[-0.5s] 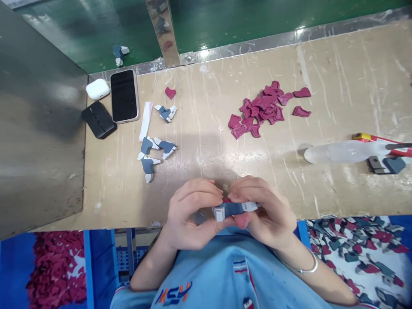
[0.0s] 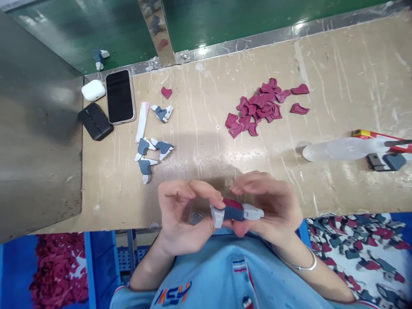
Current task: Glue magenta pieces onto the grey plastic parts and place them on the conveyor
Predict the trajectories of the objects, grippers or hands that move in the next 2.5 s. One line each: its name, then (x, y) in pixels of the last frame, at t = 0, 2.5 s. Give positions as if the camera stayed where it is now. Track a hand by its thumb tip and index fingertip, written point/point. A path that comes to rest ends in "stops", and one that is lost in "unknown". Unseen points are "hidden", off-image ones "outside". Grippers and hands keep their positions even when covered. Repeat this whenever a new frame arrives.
grey plastic part with magenta piece: (234, 213) (368, 168)
left hand: (240, 224)/(201, 205) (297, 270)/(313, 212)
right hand: (234, 235)/(239, 199) (269, 223)/(266, 201)

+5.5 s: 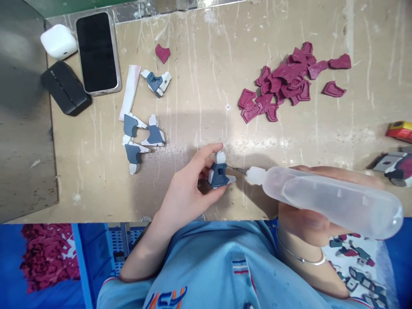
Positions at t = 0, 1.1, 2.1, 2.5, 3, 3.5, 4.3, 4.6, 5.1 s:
grey and white plastic part: (220, 173) (217, 177) (217, 174) (216, 174) (214, 170) (217, 179) (219, 175) (225, 173) (232, 177)
translucent glue bottle: (328, 197) (385, 125) stops
magenta piece: hidden (268, 127) (223, 177) (219, 177) (216, 178) (217, 185) (218, 178) (221, 180) (226, 184)
left hand: (224, 185)/(222, 147) (220, 186)/(222, 154) (220, 186)/(222, 151) (217, 186)/(219, 151) (220, 171)/(211, 152) (229, 172)/(211, 156) (223, 179)/(213, 152) (223, 184)/(230, 158) (229, 181)/(193, 176)
right hand: (264, 206)/(275, 175) (265, 131)/(267, 138) (232, 189)/(218, 188) (226, 184)/(215, 187) (222, 188)/(210, 187) (216, 191)/(223, 185) (217, 192)/(221, 189) (227, 179)/(224, 157) (229, 181)/(237, 176)

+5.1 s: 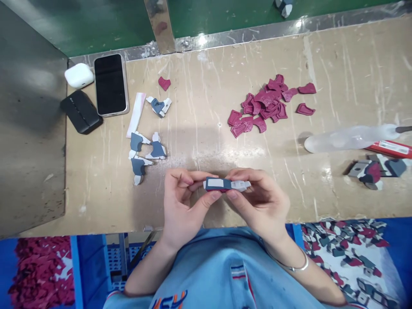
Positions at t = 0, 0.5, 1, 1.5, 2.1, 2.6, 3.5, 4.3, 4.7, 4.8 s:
grey and white plastic part: (225, 185) (223, 184) (228, 194) (231, 203) (230, 210) (229, 207) (232, 210) (229, 213) (221, 200) (220, 199)
magenta piece: (220, 191) (222, 190) (224, 192) (227, 195) (225, 201) (223, 198) (221, 201) (220, 205) (218, 194) (218, 194)
left hand: (223, 188)/(192, 185) (216, 186)/(187, 189) (232, 226)/(207, 182) (213, 200)/(219, 203) (232, 221)/(203, 185) (232, 219)/(211, 187) (241, 228)/(201, 174) (231, 220)/(209, 175) (217, 202)/(204, 179) (217, 202)/(200, 178)
right hand: (224, 188)/(229, 184) (227, 203)/(225, 180) (228, 201)/(228, 188) (227, 218)/(232, 191) (223, 224)/(229, 206) (222, 218)/(226, 205) (229, 222)/(233, 207) (227, 227)/(231, 213) (224, 206)/(228, 200) (224, 205)/(233, 199)

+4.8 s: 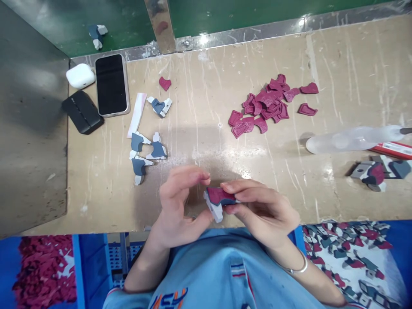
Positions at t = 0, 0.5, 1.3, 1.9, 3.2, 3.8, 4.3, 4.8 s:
grey and white plastic part: (220, 200) (230, 206) (360, 183) (365, 201) hidden hidden hidden hidden
grey and white plastic part: hidden outside outside outside (212, 179) stops
translucent glue bottle: (347, 140) (347, 140) (347, 140) (347, 140) (347, 140) (297, 176) (288, 182) (278, 187)
magenta piece: (218, 195) (266, 190) (361, 181) (368, 202) hidden hidden hidden hidden
bunch of grey plastic parts: (395, 168) (395, 168) (395, 168) outside hidden hidden hidden hidden
left hand: (217, 203)/(199, 180) (228, 219)/(223, 194) (295, 33)/(308, 8) outside (213, 184)/(199, 151) (219, 188)/(211, 150) (220, 189)/(214, 150) (221, 190)/(215, 150)
right hand: (223, 206)/(233, 200) (240, 214)/(253, 197) (410, 215)/outside (343, 192)/(366, 187) (369, 159)/(331, 171) (296, 180)/(280, 164) unknown

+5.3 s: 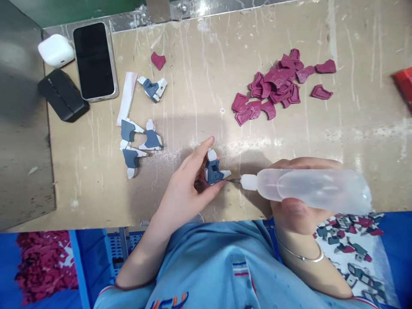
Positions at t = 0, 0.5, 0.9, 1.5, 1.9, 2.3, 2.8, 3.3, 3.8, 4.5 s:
grey and white plastic part: (214, 170) (215, 170) (215, 172) (218, 175) (214, 175) (213, 177) (214, 174) (211, 174) (208, 173) (211, 182)
translucent glue bottle: (310, 188) (313, 182) (302, 177) outside (409, 130) stops
magenta piece: hidden hidden hidden hidden (267, 105) (260, 127) (259, 124) (215, 178) (213, 175) (211, 181)
left hand: (220, 182)/(215, 139) (222, 181)/(215, 139) (221, 183)/(216, 140) (215, 180)/(210, 146) (213, 176)/(206, 141) (214, 179)/(205, 142) (216, 181)/(212, 143) (217, 186)/(212, 143) (214, 184)/(212, 145) (219, 187)/(212, 143)
right hand: (281, 200)/(279, 170) (283, 191)/(287, 160) (270, 182)/(278, 158) outside/(384, 125) (272, 115)/(255, 116) (257, 130)/(262, 133) (266, 130)/(256, 129) (241, 202)/(217, 191) (224, 190)/(211, 187) (224, 187)/(214, 166)

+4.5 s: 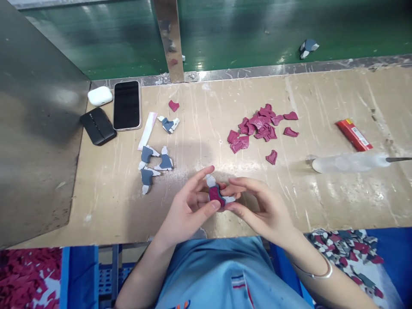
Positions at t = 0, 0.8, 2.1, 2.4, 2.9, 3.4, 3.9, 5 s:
grey and white plastic part: (218, 193) (214, 191) (231, 194) (231, 206) (239, 217) (252, 218) (266, 203) (340, 195)
magenta piece: (216, 196) (210, 192) (230, 194) (229, 200) (232, 209) hidden hidden hidden
left hand: (222, 200)/(215, 166) (219, 198)/(215, 166) (243, 222)/(225, 180) (226, 206)/(222, 203) (246, 229)/(226, 211) (262, 239)/(233, 211) (255, 208)/(245, 201) (316, 195)/(353, 195)
right hand: (226, 201)/(218, 184) (220, 203)/(217, 201) (238, 189)/(231, 186) (238, 199)/(231, 197) (241, 228)/(236, 213) (260, 229)/(246, 211) (266, 209)/(263, 200) (329, 203)/(335, 185)

